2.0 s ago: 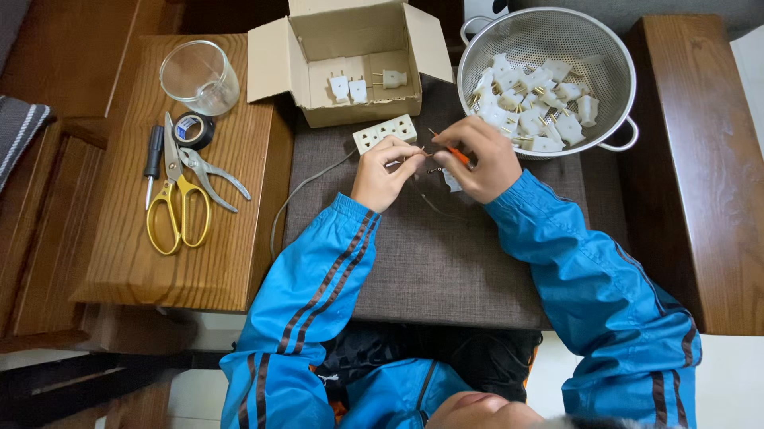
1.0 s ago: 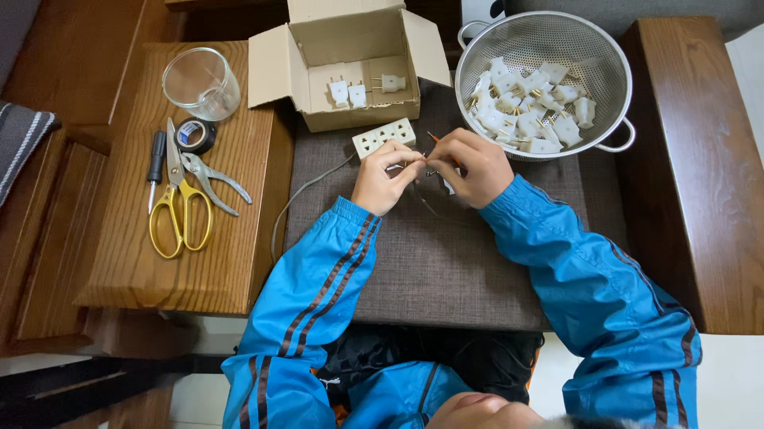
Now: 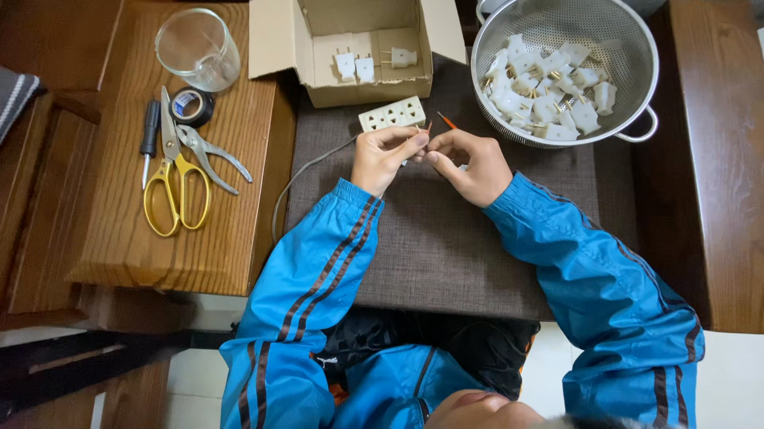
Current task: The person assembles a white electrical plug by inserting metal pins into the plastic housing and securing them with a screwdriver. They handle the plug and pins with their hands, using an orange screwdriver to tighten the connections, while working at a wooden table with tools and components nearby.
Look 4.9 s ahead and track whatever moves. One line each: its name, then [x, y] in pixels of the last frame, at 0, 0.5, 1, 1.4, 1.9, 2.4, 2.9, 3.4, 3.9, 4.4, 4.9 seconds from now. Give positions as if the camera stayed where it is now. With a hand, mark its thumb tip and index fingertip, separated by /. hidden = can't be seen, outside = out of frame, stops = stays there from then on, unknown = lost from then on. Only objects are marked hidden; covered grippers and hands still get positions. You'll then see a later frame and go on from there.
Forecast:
grey power cord: [427, 148] [427, 153] [429, 148] [433, 148] [435, 144] [436, 141] [435, 139] [439, 143] [441, 139] [429, 150] [429, 149]
left hand: [426, 136]/[424, 131] [426, 137]/[426, 137] [432, 135]/[431, 128] [434, 139]/[431, 132] [434, 147]/[436, 139] [432, 140]/[437, 131] [427, 136]/[424, 129] [436, 141]/[432, 135] [433, 135]/[435, 123] [404, 122]/[409, 105] [407, 124]/[412, 111]
right hand: [431, 155]/[429, 150] [430, 161]/[431, 154] [433, 156]/[436, 152] [432, 155]/[438, 151] [438, 142]/[437, 135] [436, 145]/[431, 128] [438, 146]/[438, 136] [436, 147]/[440, 144] [447, 134]/[449, 132] [432, 155]/[431, 151] [432, 153]/[432, 150]

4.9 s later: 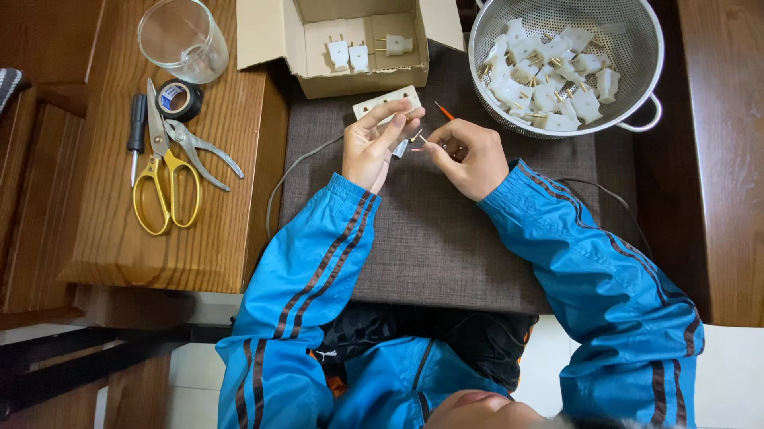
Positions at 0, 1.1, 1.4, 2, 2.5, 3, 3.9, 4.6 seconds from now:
grey power cord: [425, 141] [430, 140] [430, 138] [430, 136] [430, 137] [434, 139] [444, 159] [451, 161]
left hand: [403, 115]/[407, 101] [413, 123]/[418, 107] [425, 131]/[425, 112] [428, 128]/[425, 110] [423, 126]/[424, 116] [421, 124]/[424, 113] [424, 133]/[428, 119] [426, 137]/[429, 126]
right hand: [428, 145]/[428, 142] [430, 142]/[431, 140] [434, 140]/[434, 139] [433, 138]/[440, 130] [431, 140]/[440, 137] [440, 128]/[442, 126] [441, 146]/[442, 137] [443, 126]/[440, 124]

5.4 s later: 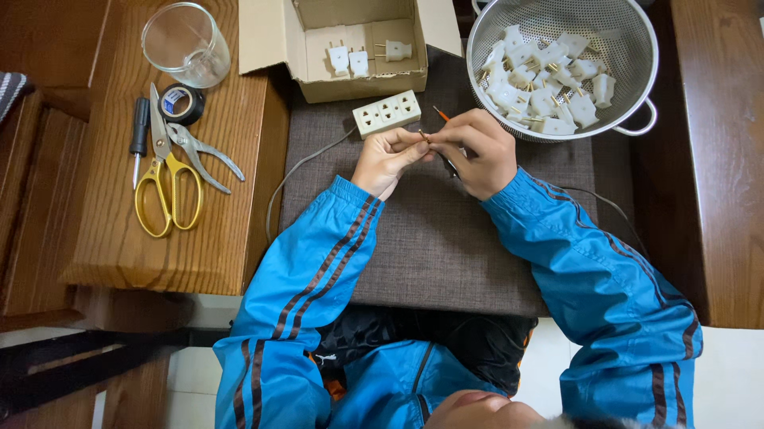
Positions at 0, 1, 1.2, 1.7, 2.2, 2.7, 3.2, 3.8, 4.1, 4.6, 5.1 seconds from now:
grey power cord: [448, 164] [448, 166] [448, 166] [448, 167] [437, 151] [436, 150] [436, 151] [436, 151] [436, 152] [446, 165] [447, 166]

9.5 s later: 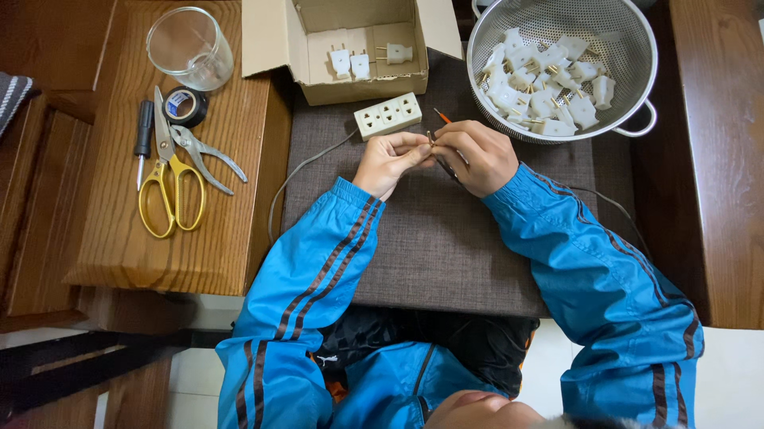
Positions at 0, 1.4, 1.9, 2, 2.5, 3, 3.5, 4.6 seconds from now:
brass plug pin: [430, 138] [421, 135] [419, 131] [418, 129] [412, 123] [412, 125] [393, 113] [394, 114]
grey power cord: [446, 167] [442, 157] [442, 157] [442, 157] [438, 155] [444, 165] [433, 150] [428, 148]
left hand: [429, 147]/[430, 141] [420, 132]/[417, 125] [419, 131]/[418, 120] [419, 131]/[419, 121] [418, 129]/[420, 121] [416, 129]/[419, 123] [398, 118]/[402, 110] [398, 118]/[400, 108]
right hand: [434, 144]/[436, 140] [432, 151]/[433, 149] [432, 150]/[434, 149] [431, 149]/[433, 149] [429, 153]/[431, 145] [467, 140]/[471, 133] [452, 128]/[457, 117] [457, 127]/[451, 118]

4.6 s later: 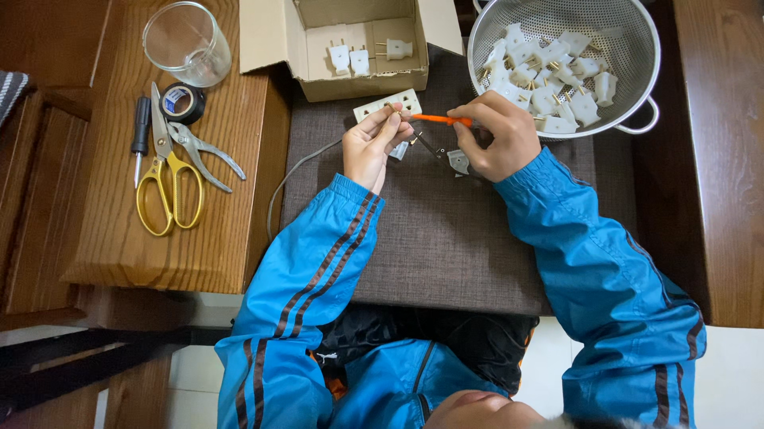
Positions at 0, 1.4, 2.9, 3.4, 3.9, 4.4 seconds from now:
orange screwdriver: [451, 120] [456, 115] [462, 113] stops
right hand: [458, 124]/[452, 115] [459, 115]/[460, 108] [474, 105]/[484, 95] stops

